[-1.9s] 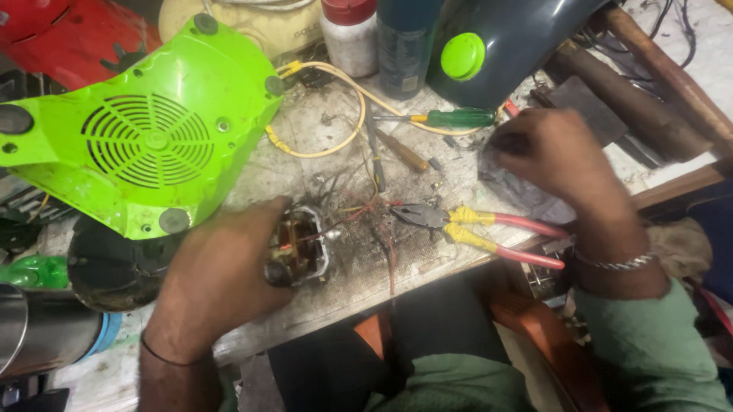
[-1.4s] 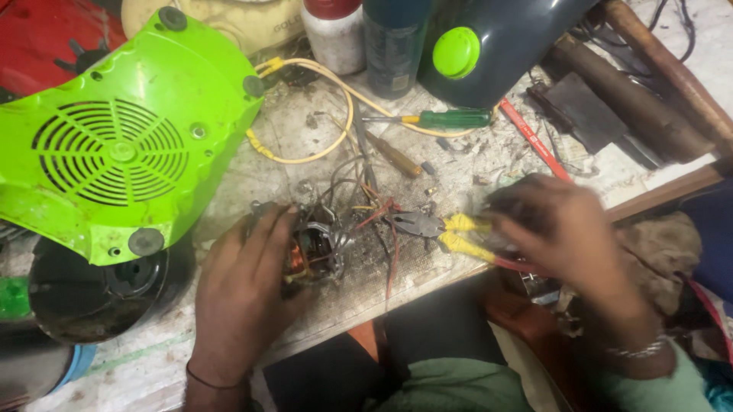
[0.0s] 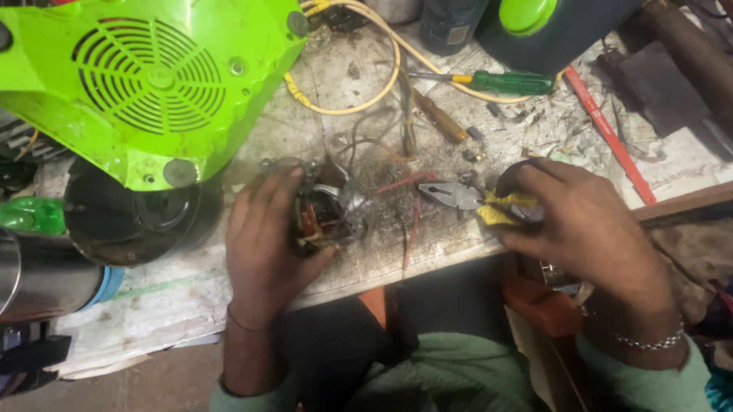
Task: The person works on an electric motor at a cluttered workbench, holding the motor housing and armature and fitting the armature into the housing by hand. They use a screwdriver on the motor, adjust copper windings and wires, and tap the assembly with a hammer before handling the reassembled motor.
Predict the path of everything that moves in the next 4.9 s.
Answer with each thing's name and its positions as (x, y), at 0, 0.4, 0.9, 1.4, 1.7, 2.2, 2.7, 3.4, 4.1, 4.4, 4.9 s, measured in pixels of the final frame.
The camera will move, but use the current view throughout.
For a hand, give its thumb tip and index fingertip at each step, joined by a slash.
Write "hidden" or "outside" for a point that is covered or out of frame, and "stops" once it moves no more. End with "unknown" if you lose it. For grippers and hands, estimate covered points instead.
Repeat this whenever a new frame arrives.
electric motor with wires: (324, 214) (324, 210) (282, 217) (286, 218) (301, 217) (324, 204) (340, 194) (350, 196) (348, 184) (341, 182) (323, 177)
pliers with red and yellow handles: (495, 207) (498, 207) (523, 173) (541, 157) stops
left hand: (330, 245)/(294, 171) (341, 238)/(285, 179) (330, 253)/(242, 173) (340, 258)/(225, 199) (346, 257)/(260, 200) (366, 228)/(284, 176) (379, 226)/(281, 168) (387, 219)/(312, 165) (380, 220)/(323, 166) (374, 216)/(315, 164) (366, 214)/(287, 164)
right hand: (497, 237)/(506, 189) (516, 246)/(514, 196) (543, 214)/(560, 167) (558, 198)/(579, 142) (523, 208)/(537, 159) (367, 315)/(355, 269) (467, 254)/(410, 271) (331, 358)/(320, 340) (384, 166)/(342, 119) (390, 156)/(361, 121) (465, 67)/(416, 47)

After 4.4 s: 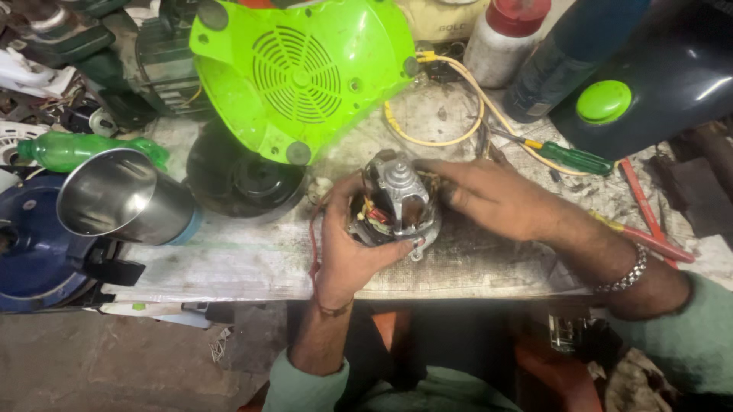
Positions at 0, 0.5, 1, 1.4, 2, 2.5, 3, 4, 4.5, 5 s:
electric motor with wires: (395, 204) (383, 194) (277, 125) (254, 127) (246, 144) (236, 149) (214, 151) (214, 166) (320, 191) (361, 213)
small white plastic disc: (320, 190) hidden hidden hidden (384, 166) (418, 149) (418, 149) (456, 122) hidden hidden
left hand: (416, 242)/(376, 181) (410, 237)/(356, 174) (294, 165)/(192, 103) (265, 167)/(170, 112) (267, 179)/(166, 125) (255, 187)/(154, 132) (242, 198)/(142, 134) (239, 208)/(148, 147) (335, 231)/(267, 160) (391, 258)/(315, 182)
right hand: (442, 194)/(420, 158) (545, 135)/(495, 110) (462, 258)/(462, 230) (403, 260)/(389, 229) (391, 200)/(372, 172) (402, 222)/(383, 193) (289, 276)/(264, 221) (462, 128)/(460, 112) (466, 138)/(461, 129) (491, 98)/(495, 86)

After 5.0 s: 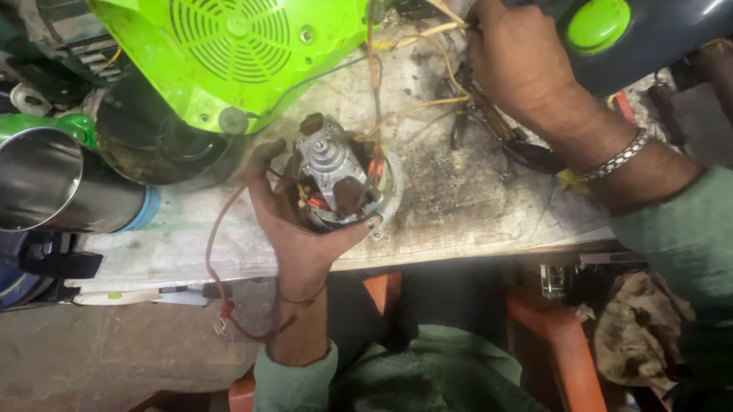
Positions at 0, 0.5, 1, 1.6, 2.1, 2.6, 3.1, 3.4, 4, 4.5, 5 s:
electric motor with wires: (338, 177) (350, 192) (325, 192) (361, 198) (364, 204) (388, 201) (405, 204) (411, 203) (405, 200) (398, 203) (390, 201)
pliers with red and yellow handles: (567, 174) (567, 174) (578, 167) (498, 209) (502, 194) stops
small metal nut: hidden hidden hidden hidden (520, 173) (515, 170) (520, 180) (524, 182) (522, 186) stops
left hand: (373, 222)/(285, 147) (377, 238)/(287, 157) (369, 238)/(274, 153) (415, 238)/(299, 165) (303, 175)/(348, 150) (417, 212)/(353, 172) (434, 238)/(382, 192) (406, 254)/(394, 196) (408, 200)/(383, 188) (416, 234)/(379, 188) (413, 244)/(365, 185)
right hand: (475, 35)/(479, 20) (504, 145)/(511, 115) (565, 205)/(570, 161) (494, 265)/(493, 218) (529, 196)/(533, 176) (514, 179)/(523, 161) (526, 193)/(536, 170) (529, 194)/(540, 174) (524, 199)/(533, 177) (520, 199)/(530, 181) (518, 196)/(530, 184)

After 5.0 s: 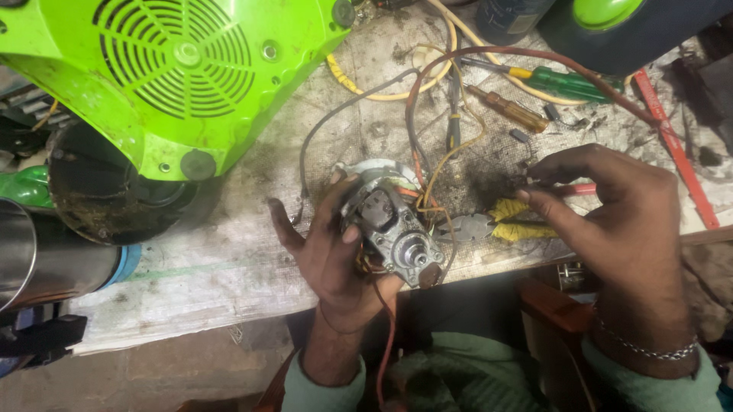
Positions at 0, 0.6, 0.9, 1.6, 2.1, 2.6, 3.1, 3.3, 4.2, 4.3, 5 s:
electric motor with wires: (387, 223) (393, 223) (392, 218) (402, 213) (401, 214) (400, 215) (399, 214) (398, 214) (383, 220) stops
small metal nut: (526, 182) (526, 181) (526, 181) (504, 236) (494, 243) (478, 241) (459, 243) (453, 242) (436, 254) stops
left hand: (417, 263)/(357, 213) (409, 239)/(372, 211) (403, 215)/(398, 216) (413, 212)/(419, 208) (414, 208)/(416, 205) (411, 213)/(417, 206) (417, 211)/(418, 205) (415, 211)/(413, 210) (386, 220)/(394, 225) stops
right hand: (528, 191)/(541, 177) (528, 192)/(540, 175) (529, 192)/(542, 176) (511, 249)/(512, 220) (495, 259)/(495, 229) (482, 259)/(477, 225) (482, 257)/(485, 230) (470, 257)/(470, 235) (446, 274)/(455, 249) (444, 275)/(454, 249) (453, 282)/(456, 255)

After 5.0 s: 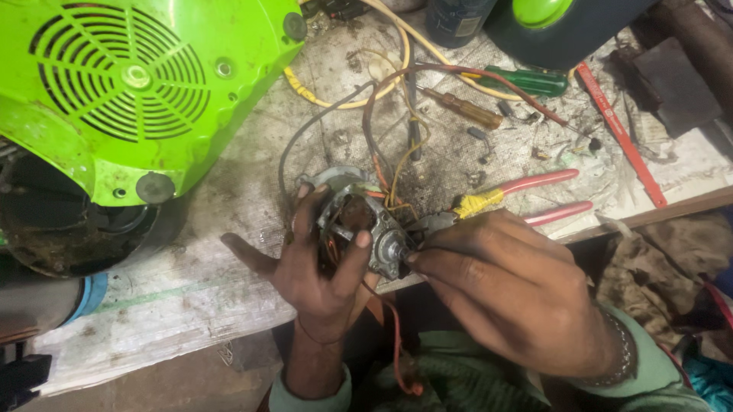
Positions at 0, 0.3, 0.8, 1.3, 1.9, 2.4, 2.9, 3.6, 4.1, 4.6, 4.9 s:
electric motor with wires: (355, 225) (360, 224) (362, 225) (364, 224) (368, 223) (368, 218) (362, 205) (344, 190) stops
small metal nut: (407, 257) (408, 252) (411, 250) (415, 249) (419, 246) (424, 228) (429, 212) (414, 181) (414, 179) (416, 176) hidden
left hand: (356, 223)/(366, 228) (363, 223)/(367, 227) (361, 223)/(366, 226) (368, 219)/(369, 222) (378, 217)/(375, 216) (389, 220)/(380, 219) (372, 197)/(394, 171) (359, 190)/(382, 142) stops
right hand: (428, 279)/(427, 253) (429, 272)/(430, 245) (428, 271)/(436, 240) (434, 263)/(435, 238) (435, 262)/(440, 235) (421, 242)/(440, 228) (448, 225)/(448, 206) (431, 194)/(435, 172) (428, 185)/(433, 171) (429, 188)/(433, 173) (426, 186)/(423, 171)

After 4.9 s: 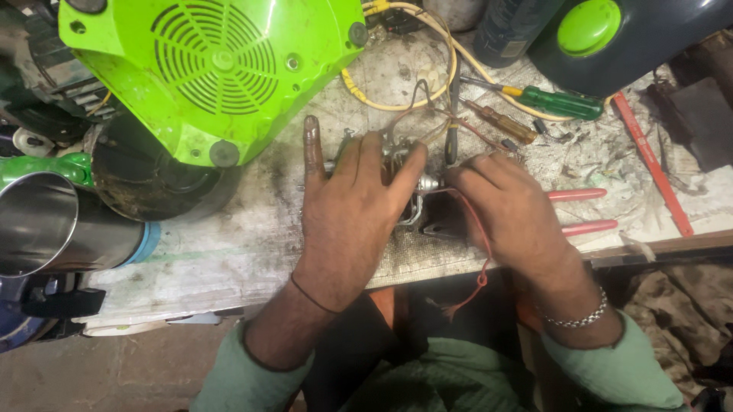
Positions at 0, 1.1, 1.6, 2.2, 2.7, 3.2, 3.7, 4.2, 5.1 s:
electric motor with wires: (377, 183) (362, 186) (365, 191) stops
amber-handled screwdriver: (503, 124) (488, 119) (488, 219) (487, 222) (487, 221) (485, 225) (488, 221) stops
left hand: (392, 189)/(417, 144) (403, 240)/(413, 191) (417, 222)/(418, 193) (419, 225)/(416, 199) (416, 232)/(422, 198) (420, 220)/(420, 198) (412, 230)/(419, 198) (418, 223)/(422, 196) (422, 220)/(424, 195)
right hand: (452, 193)/(452, 179) (514, 142)/(502, 110) (496, 234)/(493, 198) (502, 247)/(497, 205) (500, 247)/(499, 206) (496, 250)/(495, 210) (499, 247)/(500, 207) stops

